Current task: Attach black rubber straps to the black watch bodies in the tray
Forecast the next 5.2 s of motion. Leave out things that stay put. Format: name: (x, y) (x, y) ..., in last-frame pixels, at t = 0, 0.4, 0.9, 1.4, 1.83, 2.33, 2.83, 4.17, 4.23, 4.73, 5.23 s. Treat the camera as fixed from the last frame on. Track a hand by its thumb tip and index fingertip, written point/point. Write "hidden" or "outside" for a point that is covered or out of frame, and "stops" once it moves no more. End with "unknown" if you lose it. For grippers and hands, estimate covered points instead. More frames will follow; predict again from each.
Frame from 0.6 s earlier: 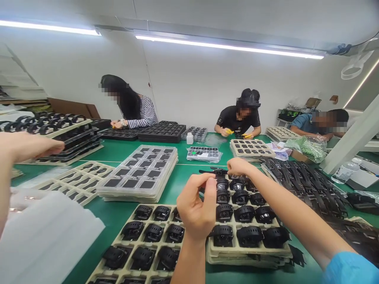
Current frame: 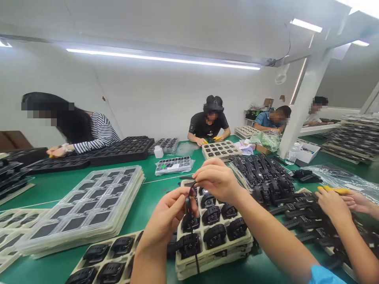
black watch with rubber straps: (188, 203) (197, 193) (218, 193) (214, 196) (213, 190) (212, 194) (213, 195) (228, 217) (229, 217) (233, 217) (236, 218)
left hand: (187, 193)/(193, 197) (188, 184)/(182, 179) (210, 198)/(211, 196) (217, 199)/(216, 191) (212, 192)/(217, 183) (209, 191)/(213, 184) (217, 194)/(218, 185) (229, 205)/(237, 213) (229, 206)/(237, 215) (230, 200)/(239, 215) (230, 204)/(240, 218)
right hand: (194, 180)/(194, 183) (199, 217)/(191, 222) (214, 182)/(215, 187) (220, 184)/(220, 184) (225, 183)/(213, 182) (217, 184)/(211, 196) (219, 184)/(212, 185) (234, 172)/(231, 176) stops

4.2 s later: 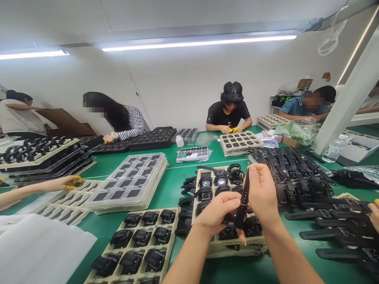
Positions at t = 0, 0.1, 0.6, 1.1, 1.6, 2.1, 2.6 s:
black watch with rubber straps: (240, 219) (240, 219) (245, 220) (247, 222) (249, 218) stops
left hand: (243, 203)/(251, 211) (243, 204)/(252, 214) (244, 198)/(254, 215) (244, 203)/(255, 218) (250, 207)/(248, 198) (247, 199)/(244, 198) (246, 196)/(245, 198)

